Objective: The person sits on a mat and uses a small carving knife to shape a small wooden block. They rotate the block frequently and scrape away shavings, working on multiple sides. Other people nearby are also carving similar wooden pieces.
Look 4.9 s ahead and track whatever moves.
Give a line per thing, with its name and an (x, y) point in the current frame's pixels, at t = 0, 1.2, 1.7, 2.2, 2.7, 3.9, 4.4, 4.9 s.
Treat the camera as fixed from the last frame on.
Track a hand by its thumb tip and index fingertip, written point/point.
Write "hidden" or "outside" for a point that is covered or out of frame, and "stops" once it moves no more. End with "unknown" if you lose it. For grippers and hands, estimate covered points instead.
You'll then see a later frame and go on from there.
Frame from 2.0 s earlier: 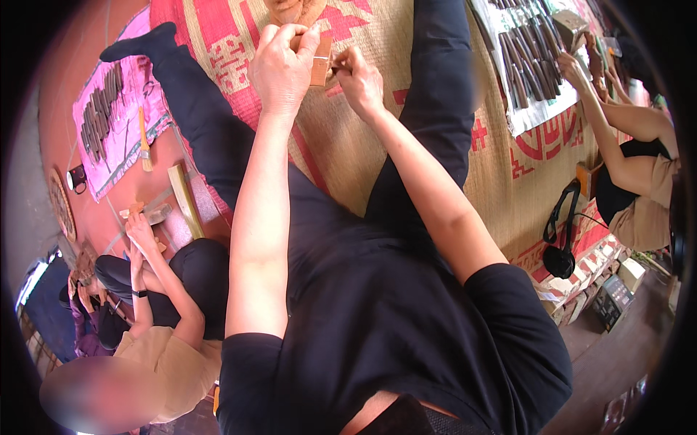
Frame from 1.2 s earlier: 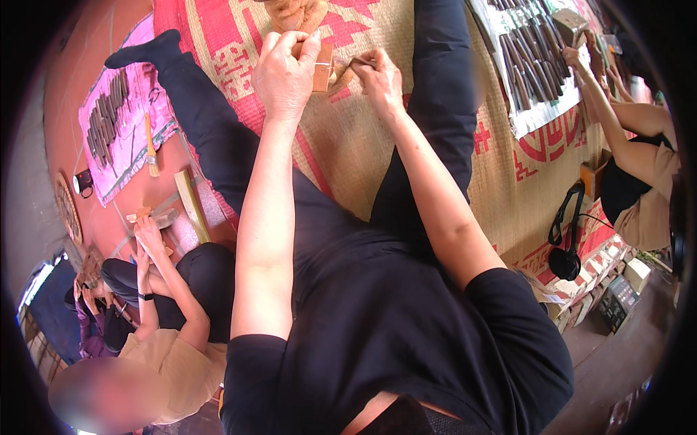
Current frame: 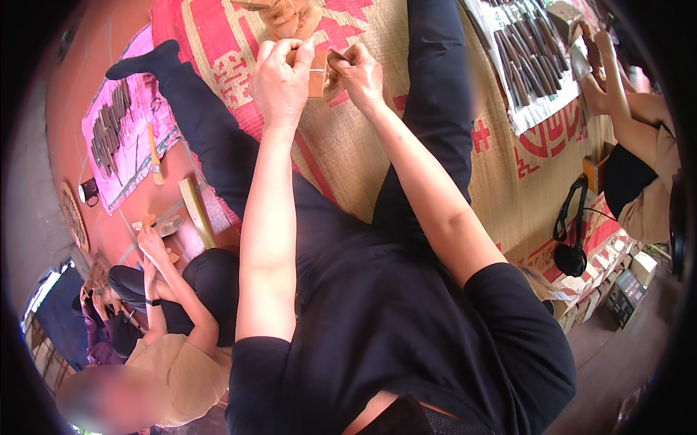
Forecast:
folded brown sandpaper: (335, 59) (332, 75) (332, 71) (329, 69) (334, 73) (333, 65) (341, 72) (340, 70)
right hand: (334, 59)/(345, 64) (322, 77)/(330, 80) (325, 71)/(328, 76) (327, 66)/(328, 76) (327, 71)/(322, 71) (324, 67)/(323, 80) (334, 71)/(328, 82) (333, 64)/(338, 81)

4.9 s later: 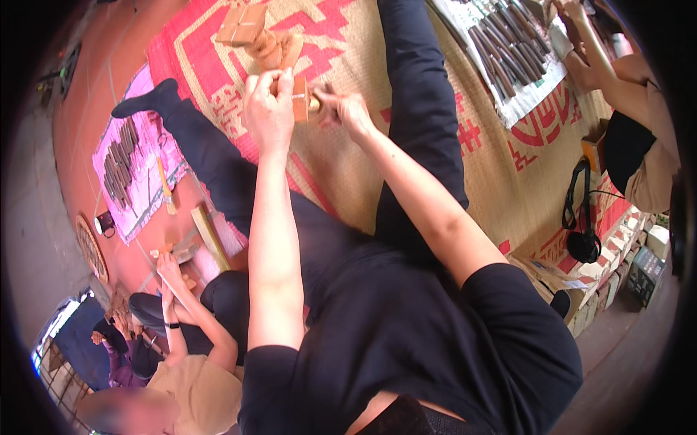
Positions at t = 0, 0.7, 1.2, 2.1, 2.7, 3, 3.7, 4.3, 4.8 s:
folded brown sandpaper: (328, 95) (325, 98) (328, 101) (318, 101) (327, 100) (316, 102) (324, 102) (329, 103) (320, 102)
right hand: (321, 89)/(328, 105) (321, 100)/(319, 113) (326, 96)/(321, 107) (314, 102)/(311, 116) (321, 101)/(317, 111) (312, 102)/(307, 112) (318, 103)/(317, 116) (325, 100)/(321, 110) (317, 101)/(314, 113)

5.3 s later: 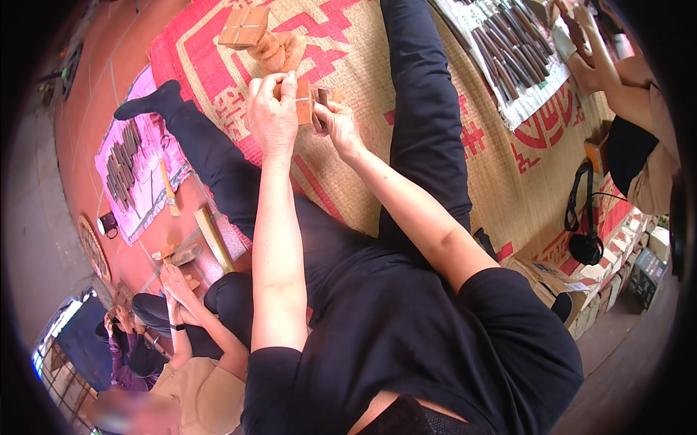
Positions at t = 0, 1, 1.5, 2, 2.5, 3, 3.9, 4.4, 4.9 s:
carved wooden figurine with square block end: (304, 103) (305, 104) (306, 104) (305, 103) (305, 102) (305, 103) (320, 104) (309, 102) (301, 101)
folded brown sandpaper: (322, 101) (320, 100) (323, 100) (331, 103) (332, 102) (326, 100) (356, 96) (335, 88) (332, 85)
left hand: (295, 74)/(286, 79) (294, 75)/(285, 80) (294, 74)/(287, 79) (293, 74)/(286, 80) (294, 74)/(285, 80) (298, 77)/(286, 76) (335, 91)/(290, 60) (313, 83)/(278, 62) (294, 70)/(269, 60)
right hand: (314, 101)/(312, 114) (313, 100)/(312, 109) (315, 101)/(317, 118) (324, 102)/(322, 115) (328, 99)/(325, 114) (322, 101)/(316, 112) (350, 94)/(348, 104) (326, 91)/(332, 87) (325, 88)/(328, 80)

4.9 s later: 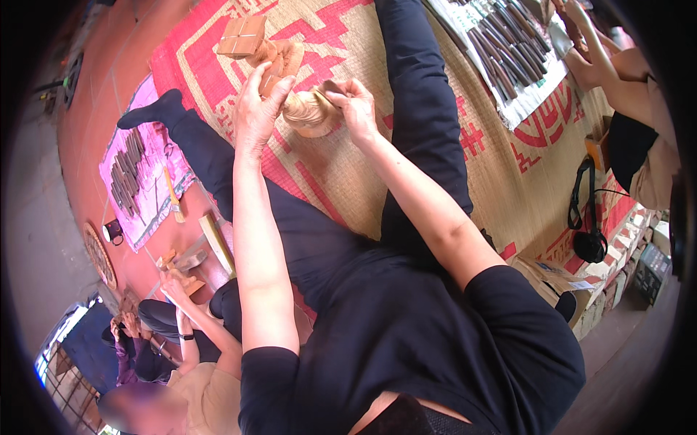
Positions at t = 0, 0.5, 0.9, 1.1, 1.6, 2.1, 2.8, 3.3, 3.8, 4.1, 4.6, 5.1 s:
folded brown sandpaper: (332, 89) (308, 80) (322, 82) (322, 90) (330, 93) (329, 89) (323, 83) (322, 89) (316, 83) (322, 88) (310, 83) (299, 86)
right hand: (326, 92)/(328, 85) (307, 86)/(310, 78) (318, 90)/(322, 83) (315, 95)/(322, 89) (324, 98)/(328, 89) (318, 90)/(322, 86) (318, 88)/(312, 82) (328, 96)/(316, 87) (318, 95)/(306, 85) (325, 95)/(312, 86) (316, 93)/(302, 86) (307, 94)/(296, 84)

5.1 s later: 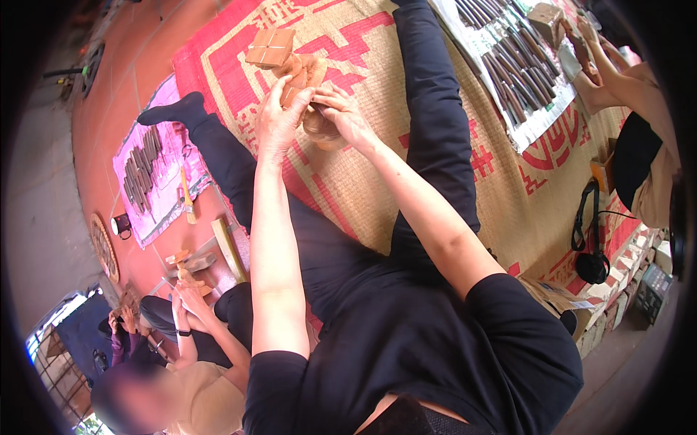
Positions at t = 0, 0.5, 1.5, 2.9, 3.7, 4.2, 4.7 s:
folded brown sandpaper: (320, 102) (325, 99) (337, 106) (319, 106) (321, 103) (324, 101) (339, 101)
right hand: (327, 111)/(317, 100) (329, 110)/(318, 101) (341, 113)/(329, 107) (329, 110)/(317, 99) (326, 107)/(317, 94) (328, 108)/(321, 97) (341, 110)/(331, 98)

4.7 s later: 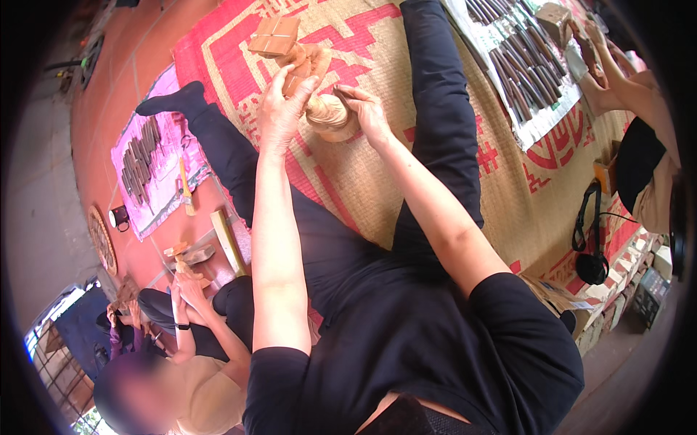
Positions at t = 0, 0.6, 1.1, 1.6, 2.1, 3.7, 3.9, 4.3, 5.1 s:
folded brown sandpaper: (342, 92) (368, 101) (339, 98) (335, 101) (344, 103) (347, 101) (357, 111) (354, 116) (338, 109)
right hand: (344, 102)/(334, 89) (367, 103)/(361, 103) (341, 95)/(348, 91) (334, 110)/(338, 97) (342, 115)/(336, 97) (348, 121)/(340, 104) (355, 130)/(350, 111) (349, 123)/(342, 104) (342, 128)/(333, 106)

